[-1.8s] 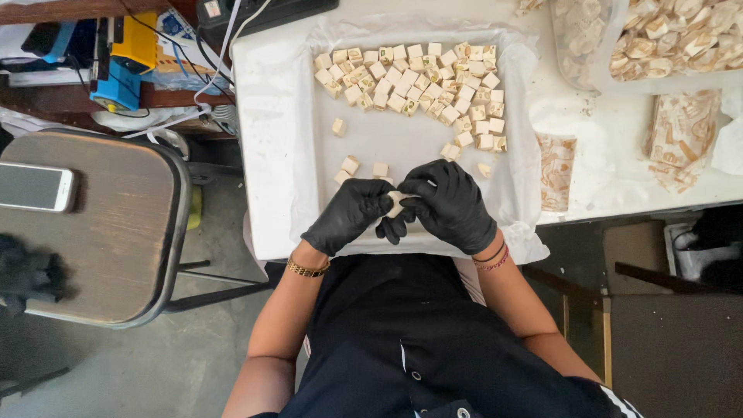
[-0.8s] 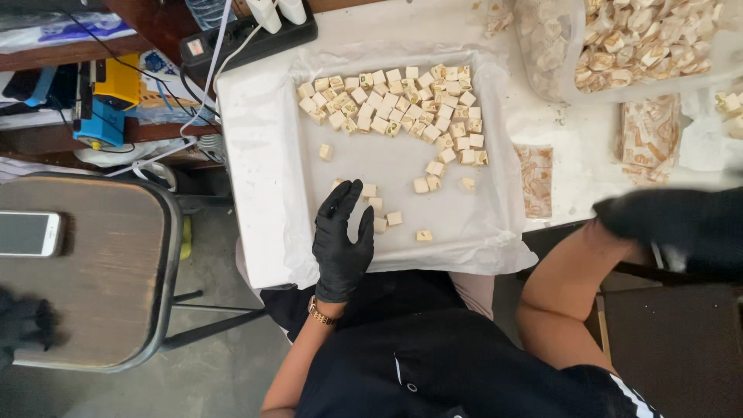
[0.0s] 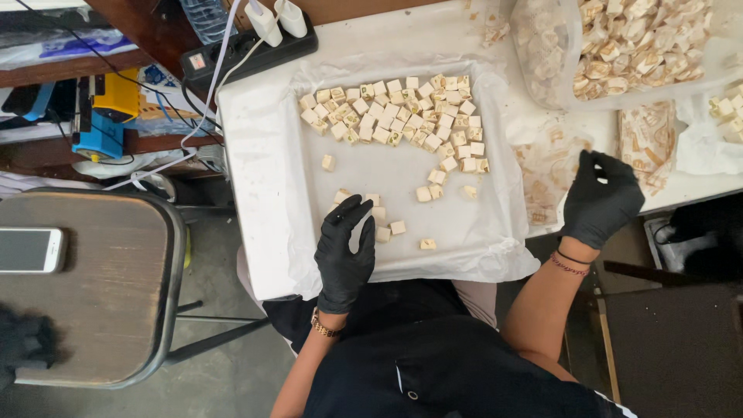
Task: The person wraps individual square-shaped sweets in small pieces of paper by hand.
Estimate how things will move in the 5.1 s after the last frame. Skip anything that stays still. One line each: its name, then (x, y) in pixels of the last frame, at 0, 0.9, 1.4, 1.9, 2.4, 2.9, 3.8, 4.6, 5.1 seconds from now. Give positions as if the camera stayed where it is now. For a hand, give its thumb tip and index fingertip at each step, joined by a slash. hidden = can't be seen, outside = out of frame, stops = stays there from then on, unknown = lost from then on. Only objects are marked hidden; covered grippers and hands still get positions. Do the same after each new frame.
printed translucent wrapper: (560, 160) (563, 154) (613, 152) (370, 204) (313, 211) (337, 214) (374, 203) (392, 233) (410, 225)
square cream sweet: (397, 228) (397, 228) (397, 228) (397, 228) (397, 228) (405, 228) (380, 219) (391, 236) (399, 227)
left hand: (366, 219)/(366, 203) (364, 218)/(372, 211) (368, 221)/(377, 212) (352, 205)/(359, 200) (301, 211)/(294, 210) (331, 205)/(327, 204) (374, 203)/(374, 207) (394, 232)/(383, 218) (392, 228)/(407, 219)
right hand: (587, 153)/(589, 157) (592, 148)/(582, 175) (638, 155)/(639, 157) (372, 255)/(359, 246) (391, 237)/(389, 207) (403, 231)/(394, 216) (380, 220)/(385, 202) (389, 250)/(389, 241) (392, 224)/(416, 223)

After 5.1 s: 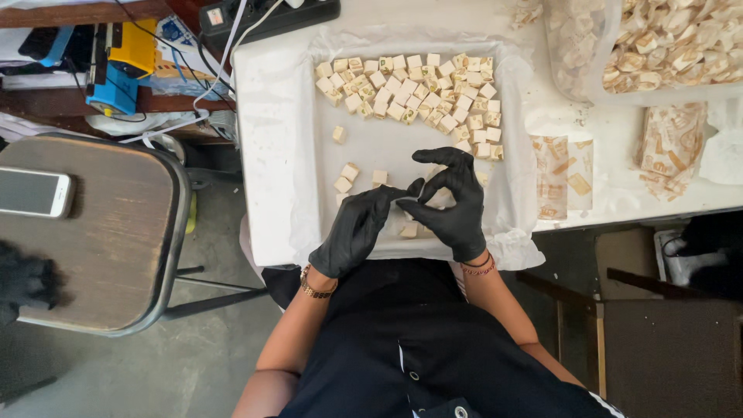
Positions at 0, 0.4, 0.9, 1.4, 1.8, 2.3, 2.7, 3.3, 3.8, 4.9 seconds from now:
printed translucent wrapper: (416, 200) (410, 185) (412, 175) (425, 169) (427, 181) (397, 199) (383, 166) (382, 164) (374, 168) (376, 155)
square cream sweet: (404, 202) (411, 195) (406, 182) (403, 178) (411, 189) (401, 201) (395, 166) (394, 166) hidden hidden
left hand: (397, 199)/(413, 193) (426, 201)/(414, 180) (406, 184)/(406, 169) (407, 178)/(408, 169) (413, 186)/(415, 178) (421, 200)/(420, 181) (410, 171)/(397, 156) (420, 171)/(406, 161) (393, 162)/(382, 178) (402, 158)/(378, 150)
right hand: (397, 197)/(422, 198) (401, 173)/(439, 188) (423, 166)/(431, 117) (485, 166)/(477, 151) (404, 199)/(408, 166) (407, 201)/(416, 176) (406, 180)/(416, 167) (401, 174)/(419, 174) (395, 179)/(398, 183) (391, 180)/(391, 173)

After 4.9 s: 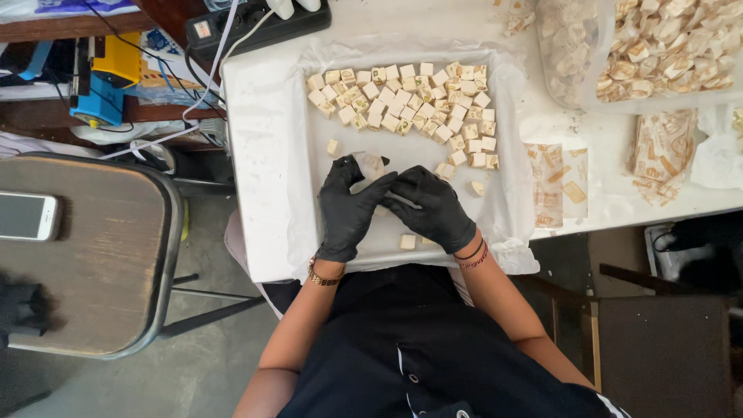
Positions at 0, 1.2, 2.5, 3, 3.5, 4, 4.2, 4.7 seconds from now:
printed translucent wrapper: (373, 170) (393, 201) (391, 188) (398, 185) (406, 221) hidden hidden hidden
square cream sweet: hidden (390, 197) (388, 188) (398, 185) (411, 218) hidden hidden hidden
printed translucent wrapper: (575, 182) (575, 182) (575, 182) (575, 182) (575, 182) (575, 182) (575, 182) (610, 152)
left hand: (399, 172)/(374, 164) (407, 202)/(401, 200) (404, 191)/(396, 180) (402, 190)/(403, 194) (396, 210)/(406, 207) (349, 186)/(349, 186) (350, 184)/(352, 181) (359, 178)/(362, 172)
right hand: (388, 194)/(388, 186) (398, 207)/(408, 197) (404, 185)/(412, 180) (412, 173)/(415, 167) (410, 204)/(410, 195) (650, 116)/(642, 80) (603, 134)/(619, 127) (617, 151)/(620, 156)

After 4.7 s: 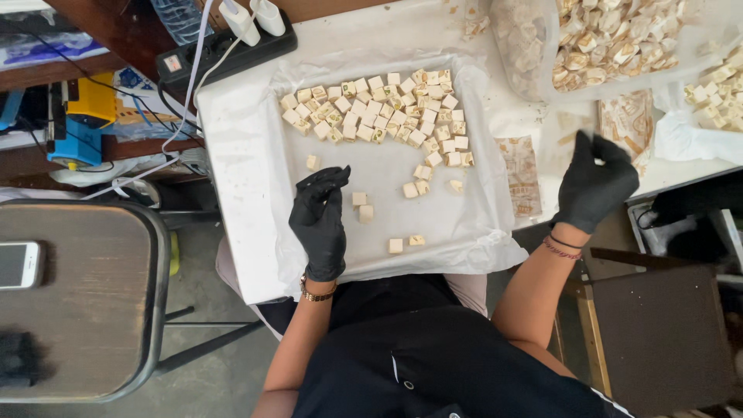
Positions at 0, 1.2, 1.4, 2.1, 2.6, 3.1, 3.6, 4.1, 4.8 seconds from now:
printed translucent wrapper: (571, 137) (297, 167) (315, 167) (364, 200) (373, 199) (392, 191) (391, 187) (402, 196) (407, 218)
square cream sweet: (360, 199) (367, 190) (368, 189) (376, 196) (366, 193) (381, 201) (392, 197) hidden hidden
left hand: (337, 188)/(339, 181) (287, 185)/(279, 177) (310, 172)/(310, 164) (367, 191)/(369, 208) (370, 191)/(361, 184) (376, 204)/(378, 198) (387, 203)/(372, 199) (393, 213)/(382, 208) (390, 230)/(383, 221)
right hand: (580, 136)/(583, 140) (363, 205)/(358, 196) (356, 198)/(367, 174) (362, 201)/(381, 182) (370, 222)/(366, 196) (377, 202)/(396, 191) (393, 188)/(399, 195) (390, 208)/(391, 181) (382, 234)/(388, 205)

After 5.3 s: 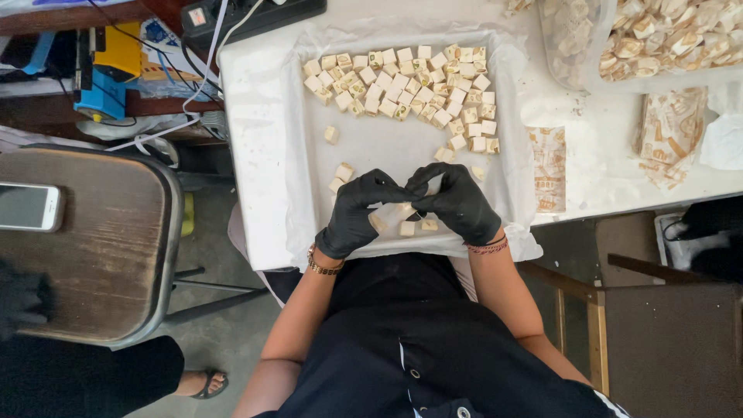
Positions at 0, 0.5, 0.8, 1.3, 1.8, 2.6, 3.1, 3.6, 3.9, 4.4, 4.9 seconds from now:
printed translucent wrapper: (397, 212) (387, 183) (392, 178) (393, 175) (399, 177) (402, 169) (396, 177) (413, 178) (418, 181) (391, 198) (378, 184)
square cream sweet: hidden (393, 183) (389, 176) (395, 173) (396, 178) (395, 171) (400, 178) (405, 183) (408, 187) (400, 185) (391, 184)
left hand: (411, 212)/(406, 196) (416, 197)/(397, 162) (412, 187)/(395, 163) (414, 183)/(399, 162) (416, 185)/(402, 167) (392, 162)/(394, 154) (406, 186)/(391, 166) (406, 189)/(395, 179) (405, 189)/(395, 183) (399, 205)/(396, 194) (409, 187)/(395, 169)
right hand: (403, 205)/(411, 189) (408, 182)/(418, 172) (404, 180)/(416, 166) (412, 170)/(423, 162) (429, 158)/(443, 160) (409, 164)/(430, 156) (409, 171)/(422, 173) (408, 181)/(417, 154) (441, 176)/(435, 166) (390, 204)/(403, 173) (405, 193)/(415, 182)

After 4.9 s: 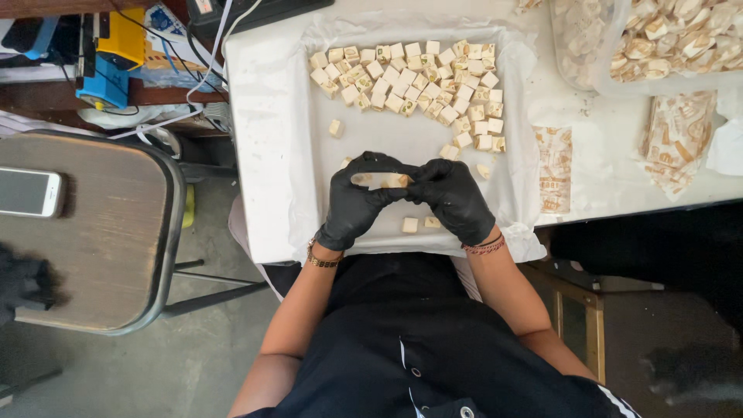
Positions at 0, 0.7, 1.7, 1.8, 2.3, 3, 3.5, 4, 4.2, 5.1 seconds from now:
printed translucent wrapper: (382, 181) (383, 172) (425, 211) (409, 209) (404, 187) (404, 182) (449, 166) (728, 53) hidden hidden
square cream sweet: (396, 181) (397, 174) hidden hidden (404, 187) (404, 182) (451, 167) (728, 53) hidden hidden
printed translucent wrapper: (554, 170) (554, 170) (554, 170) (554, 170) (554, 170) (554, 170) (554, 170) (554, 170) (554, 170) (427, 143)
left hand: (414, 185)/(401, 166) (413, 186)/(400, 175) (415, 214)/(408, 221) (417, 218)/(412, 224) (417, 193)/(408, 170) (410, 174)/(406, 168) (422, 197)/(413, 158) (403, 173)/(406, 154) (402, 166)/(409, 153) (369, 155)/(399, 146)
right hand: (409, 191)/(419, 180) (414, 183)/(425, 193) (409, 218)/(419, 199) (410, 219)/(426, 204) (422, 168)/(416, 191) (411, 178)/(418, 188) (471, 166)/(468, 169) (713, 30)/outside (602, 130)/(631, 126) (430, 158)/(429, 168)

